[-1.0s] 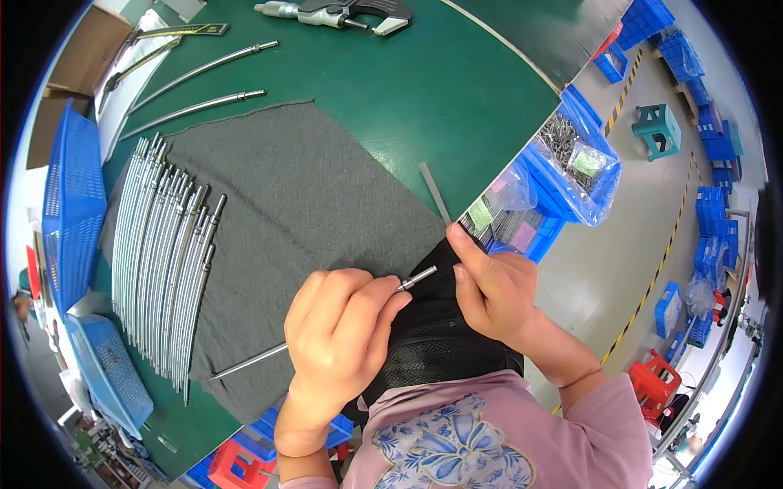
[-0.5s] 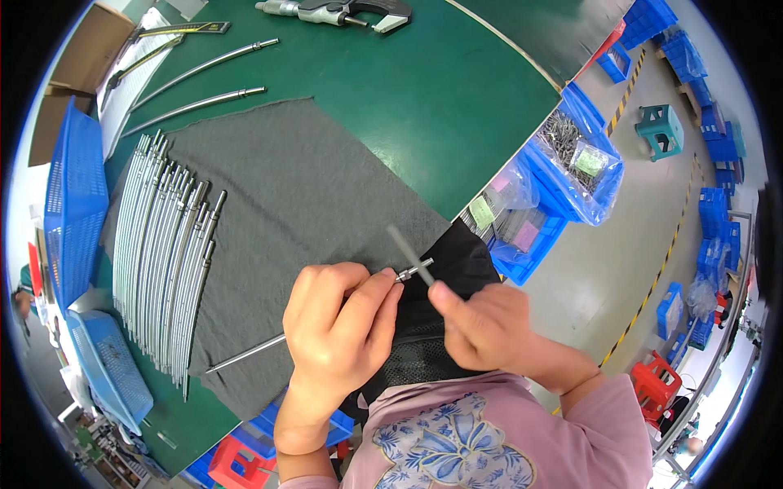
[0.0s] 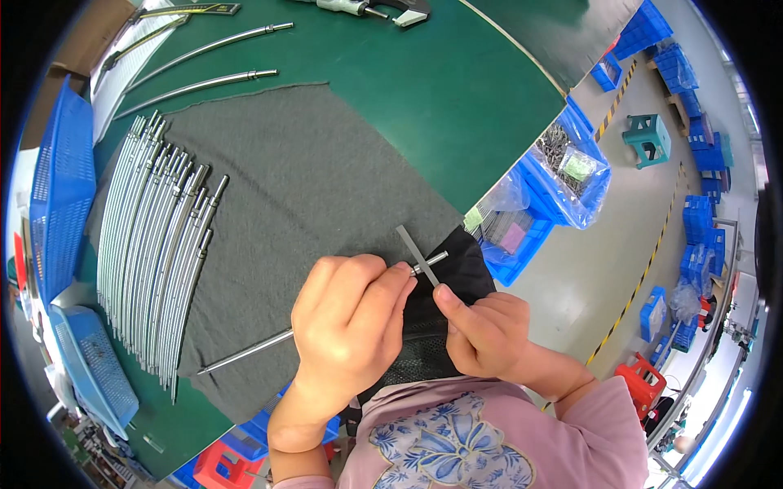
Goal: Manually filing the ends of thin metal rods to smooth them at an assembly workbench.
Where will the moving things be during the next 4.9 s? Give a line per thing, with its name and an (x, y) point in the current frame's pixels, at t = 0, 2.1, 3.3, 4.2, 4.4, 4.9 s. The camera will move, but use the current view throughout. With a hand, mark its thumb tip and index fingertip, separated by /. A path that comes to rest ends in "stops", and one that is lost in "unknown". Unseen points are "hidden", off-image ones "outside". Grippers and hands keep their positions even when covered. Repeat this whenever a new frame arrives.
flat gray hand file: (423, 265) (423, 276) (418, 280) (414, 267) (402, 255) (426, 285)
right hand: (459, 315)/(435, 287) (454, 322)/(432, 295) (424, 302)/(411, 285) (446, 312)/(424, 284) (455, 326)/(430, 287) (457, 325)/(434, 297)

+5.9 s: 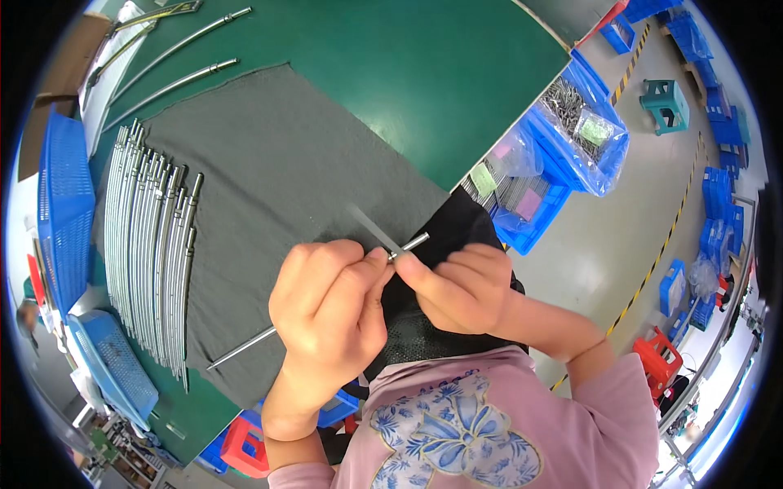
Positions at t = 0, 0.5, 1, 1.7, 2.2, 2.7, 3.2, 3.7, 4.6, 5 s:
thin silver metal rod: (269, 331) (275, 328) (273, 328) (269, 328) (262, 336) (265, 335) (266, 332) (274, 332) (317, 218) (328, 221)
flat gray hand file: (382, 236) (420, 267) (383, 223) (392, 242) (438, 271) (459, 261) (507, 120) (456, 134) (503, 70) (467, 78)
right hand: (431, 275)/(406, 258) (451, 300)/(425, 277) (423, 273)/(402, 254) (446, 307)/(414, 276) (457, 286)/(446, 278) (464, 290)/(452, 278) (459, 203)/(454, 176) (417, 217)/(418, 183) (469, 129)/(473, 120) (459, 138)/(454, 125)

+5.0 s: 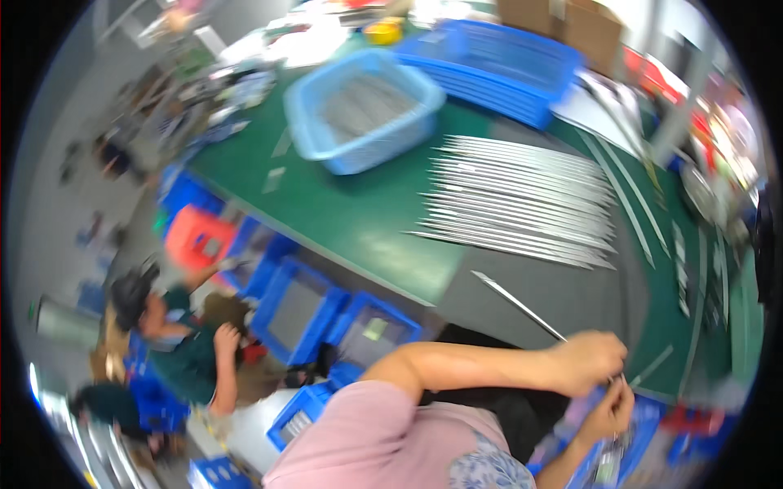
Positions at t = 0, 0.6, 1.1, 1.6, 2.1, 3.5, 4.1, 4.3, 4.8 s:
thin silver metal rod: (553, 331) (563, 331) (529, 319) (541, 342) (545, 335) (544, 338) stops
flat gray hand file: (647, 370) (616, 349) (613, 357) (630, 355) (610, 374) (588, 378) (587, 385) (582, 398) (597, 371)
left hand: (598, 384)/(601, 374) (422, 190)/(446, 186) (422, 184)/(432, 190) (458, 268)/(444, 270) (576, 372)/(589, 366) (582, 378)/(593, 372) stops
right hand: (618, 383)/(621, 378) (585, 384)/(588, 364) (576, 380)/(581, 377) (602, 376)/(604, 373) (580, 402)/(602, 388) (566, 423)/(589, 396) (561, 436)/(582, 407) (563, 430)/(584, 405) (570, 420)/(591, 393)

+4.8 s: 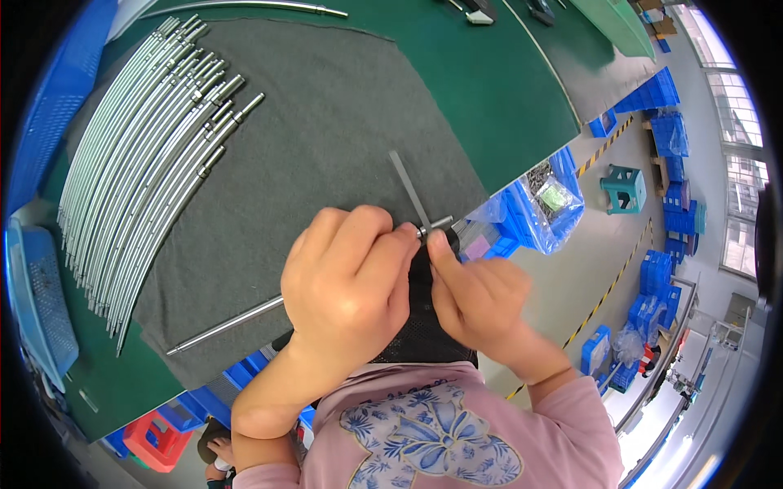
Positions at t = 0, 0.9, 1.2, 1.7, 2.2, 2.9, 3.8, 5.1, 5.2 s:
flat gray hand file: (416, 200) (416, 211) (413, 216) (438, 282) (420, 258) (409, 224) (422, 236) (429, 234) (419, 210)
left hand: (401, 248)/(405, 239) (397, 246)/(402, 240) (395, 248)/(399, 239) (387, 247)/(393, 238) (381, 249)/(388, 239) (387, 248)/(394, 233) (392, 247)/(399, 232) stops
right hand: (449, 279)/(435, 244) (446, 284)/(434, 252) (431, 280)/(428, 253) (444, 316)/(446, 295) (442, 311)/(440, 280) (428, 283)/(425, 251) (431, 285)/(427, 254) (451, 300)/(441, 263) (452, 294)/(441, 254)

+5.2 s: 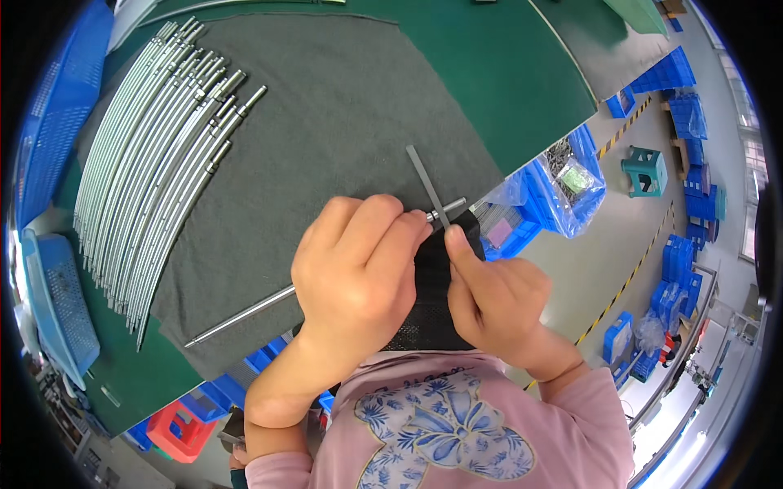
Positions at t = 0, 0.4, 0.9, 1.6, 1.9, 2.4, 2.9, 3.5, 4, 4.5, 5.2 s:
thin silver metal rod: (288, 291) (290, 291) (279, 294) (276, 295) (277, 297) (280, 298) (273, 297) (273, 301) (272, 303) (268, 290) (282, 289)
flat gray hand file: (433, 194) (447, 232) (412, 190) (400, 177) (395, 180) (437, 247) (442, 280) (429, 268) (460, 226) (459, 214) (424, 240)
left hand: (409, 236)/(415, 217) (410, 234)/(414, 218) (401, 233)/(406, 222) (393, 230)/(398, 220) (392, 229)/(398, 223) (396, 233)/(399, 225) (389, 231)/(392, 223) (384, 234)/(386, 226) (385, 242)/(395, 225) (376, 222)/(388, 196) (396, 235)/(406, 220)
right hand: (469, 280)/(455, 239) (480, 301)/(463, 259) (463, 279)/(442, 237) (431, 256)/(426, 220) (425, 256)/(426, 226) (462, 296)/(448, 258) (460, 314)/(459, 294) (457, 312)/(456, 288) (466, 283)/(474, 251) (466, 268)/(477, 238) (447, 291)/(447, 262)

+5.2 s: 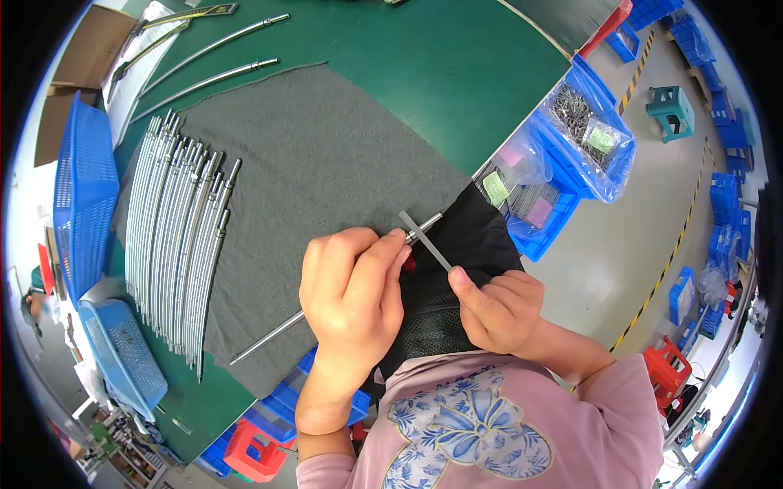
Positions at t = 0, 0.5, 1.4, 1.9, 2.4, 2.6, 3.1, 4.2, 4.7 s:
flat gray hand file: (431, 247) (409, 211) (404, 203) (444, 254) (410, 212) (410, 212) (416, 233) (419, 241) (409, 220)
right hand: (468, 290)/(452, 265) (469, 282)/(443, 250) (466, 275)/(439, 243) (481, 291)/(455, 263) (458, 275)/(436, 250) (449, 267)/(435, 246) (438, 255)/(428, 240) (442, 259)/(428, 243) (448, 266)/(429, 240)

